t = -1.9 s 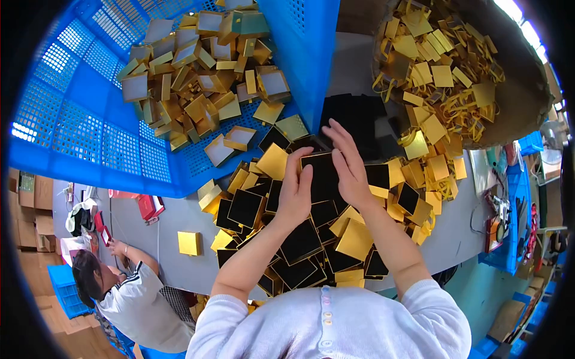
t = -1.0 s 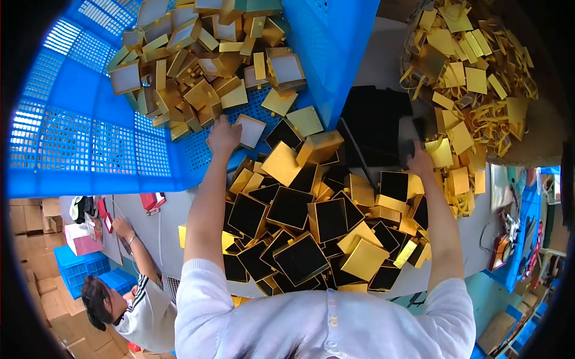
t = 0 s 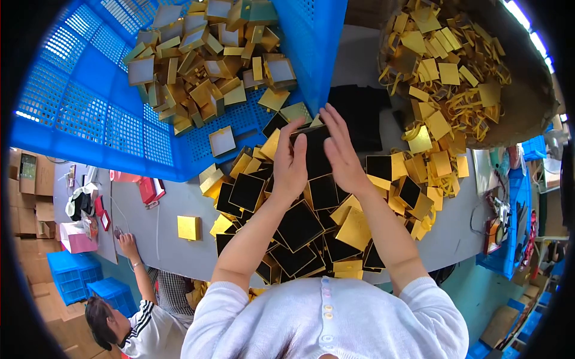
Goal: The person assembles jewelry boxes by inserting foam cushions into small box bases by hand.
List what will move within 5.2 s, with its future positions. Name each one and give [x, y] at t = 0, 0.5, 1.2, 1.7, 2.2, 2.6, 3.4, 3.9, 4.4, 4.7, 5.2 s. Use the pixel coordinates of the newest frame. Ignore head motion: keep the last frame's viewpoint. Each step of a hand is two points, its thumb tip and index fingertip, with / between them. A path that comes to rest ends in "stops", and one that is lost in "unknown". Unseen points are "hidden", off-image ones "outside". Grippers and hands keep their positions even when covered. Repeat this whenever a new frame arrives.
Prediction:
gold box base: [313, 151] [294, 196] [294, 221] stops
gold box base: [222, 141] [222, 141] [218, 140] [239, 161] [315, 170] [297, 189] [326, 189] stops
gold box base: [280, 71] [280, 71] [280, 71] [280, 71] [280, 71] [280, 71] [280, 71] [280, 71] [280, 71] [276, 117] [317, 154]
black foam cushion: [314, 151] [293, 195] [294, 221] stops
black foam cushion: hidden hidden hidden [353, 132] [318, 168] [297, 190] [326, 189] stops
black foam cushion: hidden hidden hidden hidden hidden hidden hidden hidden [351, 126] [358, 134] [318, 157]
left hand: [302, 135]/[304, 121] [281, 167]/[273, 136] [207, 143]/[204, 136] [223, 152]/[224, 140] [298, 157]/[303, 142] [300, 181]/[297, 131] unknown
right hand: [331, 138]/[325, 114] [332, 139]/[332, 127] [331, 142]/[329, 131] [355, 140]/[358, 133] [315, 203]/[307, 172] [357, 143]/[359, 132] [377, 135]/[380, 132] [388, 117]/[387, 115] [348, 126]/[362, 116] [356, 131]/[367, 117] [317, 181]/[312, 149]

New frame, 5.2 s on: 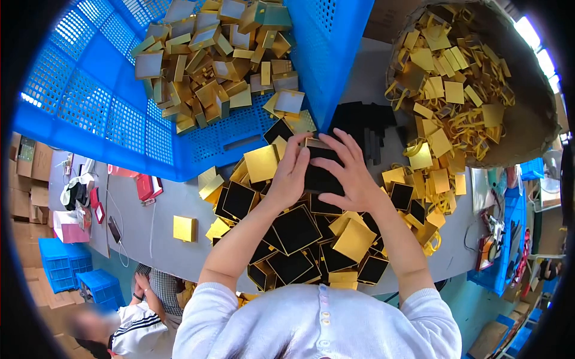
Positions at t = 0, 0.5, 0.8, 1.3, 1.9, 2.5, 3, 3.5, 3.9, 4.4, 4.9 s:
gold box base: [322, 166] [315, 173] [287, 181] stops
gold box base: [288, 101] [288, 101] [288, 101] [279, 101] [296, 145] [324, 166] [333, 168] [333, 168] hidden hidden hidden
gold box base: hidden hidden hidden hidden [284, 104] [284, 104] [284, 100] [265, 113] [315, 190] [315, 184] [309, 195]
black foam cushion: [322, 169] [315, 173] [286, 180] stops
black foam cushion: hidden hidden hidden hidden [370, 144] [324, 166] [336, 168] [336, 168] hidden hidden hidden
black foam cushion: hidden hidden hidden hidden hidden hidden hidden [354, 176] [330, 192] [315, 183] [314, 198]
black foam cushion: hidden hidden hidden hidden hidden hidden hidden hidden hidden [371, 161] [338, 190]
left hand: [307, 149]/[310, 134] [318, 182]/[307, 135] [289, 123]/[282, 105] [272, 108]/[270, 103] [289, 142]/[282, 116] [328, 169]/[317, 135] [288, 113]/[274, 89] [275, 134]/[251, 94] [328, 222]/[314, 150] [321, 195]/[302, 149] [238, 100]/[234, 107]
right hand: [322, 193]/[319, 162] [330, 172]/[340, 137] [368, 144]/[387, 131] [358, 154]/[364, 135] [362, 153]/[377, 131] [345, 169]/[350, 135] [347, 166]/[355, 137] [352, 196]/[354, 159] [325, 215]/[324, 168] [374, 179]/[360, 142] [333, 190]/[327, 166]

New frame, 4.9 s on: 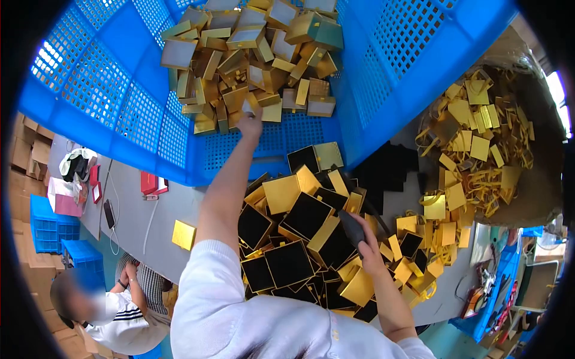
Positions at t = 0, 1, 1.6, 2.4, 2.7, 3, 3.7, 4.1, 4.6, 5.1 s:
gold box base: [250, 106] [327, 208] [314, 241] stops
gold box base: hidden hidden hidden hidden hidden hidden hidden [228, 112] [286, 181] [301, 229]
black foam cushion: [352, 229] [327, 208] [314, 241] stops
stack of black foam cushions: hidden hidden [403, 157] [422, 188] [435, 201] [441, 205] [377, 198] [375, 197] [365, 217] [332, 259]
left hand: [267, 113]/[260, 119] [339, 270]/[347, 199] [391, 217]/[405, 186] [382, 199]/[398, 162] [410, 188]/[410, 163] [405, 181]/[401, 171] [268, 128]/[259, 124] [243, 118]/[229, 114] [281, 211]/[271, 202] [306, 270]/[296, 215]
right hand: [359, 244]/[355, 215] [360, 227]/[372, 196] [403, 162]/[414, 153] [417, 187]/[426, 183] [441, 199]/[447, 198] [449, 192]/[453, 194] [360, 226]/[389, 174] [363, 216]/[387, 175] [347, 242]/[376, 182] [327, 277]/[337, 233]

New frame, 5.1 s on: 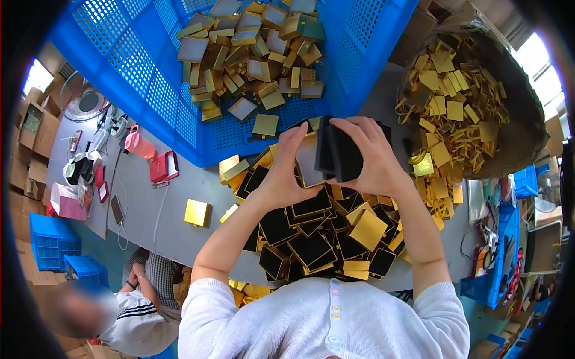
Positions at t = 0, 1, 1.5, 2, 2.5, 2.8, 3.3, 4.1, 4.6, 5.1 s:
gold box base: [310, 162] [317, 161] [309, 199] stops
gold box base: [265, 125] [265, 125] [268, 124] [286, 132] [330, 159] [304, 164] [285, 162] hidden hidden hidden
gold box base: [243, 109] [243, 109] [243, 109] [243, 109] [243, 109] [243, 109] [252, 114] [332, 153] [308, 204] [327, 212]
stack of black foam cushions: [340, 151] [367, 138] [346, 169] [340, 155] [375, 145] [367, 142] [354, 181] [324, 158] [300, 209] [327, 212]
left hand: [320, 185]/[309, 123] [333, 167]/[286, 116] [279, 121]/[262, 109] [288, 154]/[271, 106] [331, 165]/[320, 128] [300, 141]/[302, 130] [245, 119]/[237, 118] [349, 152]/[339, 116] [354, 182]/[364, 141] [266, 96]/[268, 78]
right hand: [339, 177]/[339, 120] [366, 150]/[349, 113] [328, 171]/[337, 139] [332, 163]/[341, 123] [368, 162]/[352, 116] [368, 131]/[354, 108] [347, 164]/[346, 144] [364, 139]/[368, 118] [398, 144]/[399, 137] [418, 148]/[419, 148]

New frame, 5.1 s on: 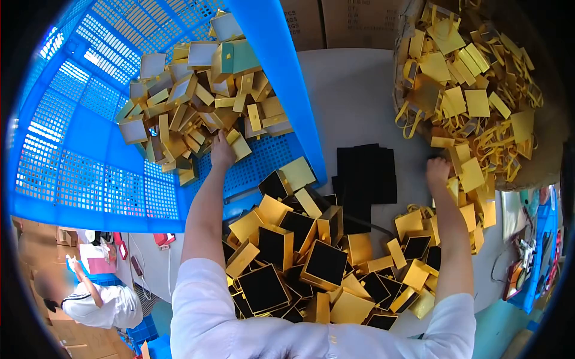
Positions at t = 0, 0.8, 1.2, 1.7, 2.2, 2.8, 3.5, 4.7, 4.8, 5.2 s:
gold box base: hidden [281, 229] [307, 269] [311, 268] [313, 282] stops
black foam cushion: [435, 157] [296, 256] [302, 286] [309, 277] [310, 282] [311, 288] stops
stack of black foam cushions: [367, 175] [367, 175] [367, 175] [367, 175] [370, 172] [387, 182] [450, 197] [424, 285] [434, 284] [433, 277]
left hand: [230, 149]/[225, 127] [265, 242]/[263, 221] [282, 277]/[292, 254] [308, 300]/[306, 252] [360, 204]/[367, 157] [359, 209]/[383, 172] [385, 208]/[392, 167] [421, 272]/[414, 248] [428, 283]/[426, 255] [407, 267]/[404, 244]
right hand: [435, 165]/[436, 164] [310, 287]/[311, 285] [311, 322]/[307, 312] [329, 265]/[328, 246] [384, 158]/[394, 162] [392, 180]/[399, 180] [455, 196]/[449, 186] [419, 276]/[447, 264] [412, 280]/[442, 259] [398, 291]/[443, 256]

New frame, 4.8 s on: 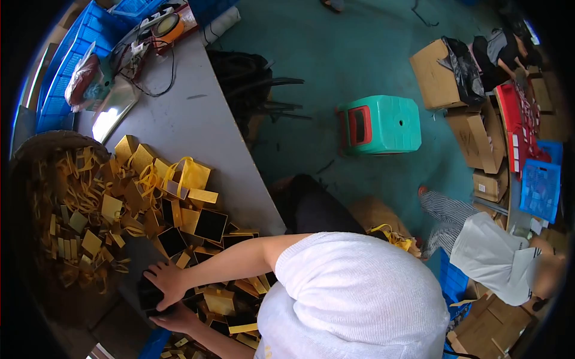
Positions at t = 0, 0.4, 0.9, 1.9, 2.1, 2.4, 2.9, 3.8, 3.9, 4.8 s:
gold box base: [196, 327] [196, 327] [196, 327] [188, 348] [186, 347] [184, 338] [231, 315] [231, 315] [231, 315] hidden
gold box base: hidden hidden hidden [178, 349] [178, 349] [178, 349] [177, 347] [196, 354] [193, 356] [237, 313]
stack of black foam cushions: [155, 296] [151, 308] [147, 307] [158, 342] [161, 349] [161, 349] [167, 288] [159, 342] [159, 342] [167, 268]
black foam cushion: hidden hidden hidden [168, 329] [185, 343] [184, 342] [225, 335] [225, 335] [225, 335] hidden
black foam cushion: hidden hidden hidden hidden hidden hidden hidden [200, 342] [196, 344] [238, 314]
left hand: [154, 311]/[152, 299] [161, 319]/[159, 309] [183, 352]/[177, 345] outside/[184, 356] outside/[176, 354] [182, 356]/[176, 350] [182, 342]/[176, 346] outside/[185, 356] [191, 358]/[184, 358] [206, 338]/[201, 345]
right hand: [167, 302]/[148, 271] [176, 312]/[143, 293] [165, 300]/[138, 290] [178, 342]/[160, 343] [197, 358]/[180, 358] [171, 352]/[162, 348] [174, 287]/[159, 285] outside outside [170, 273]/[156, 267]

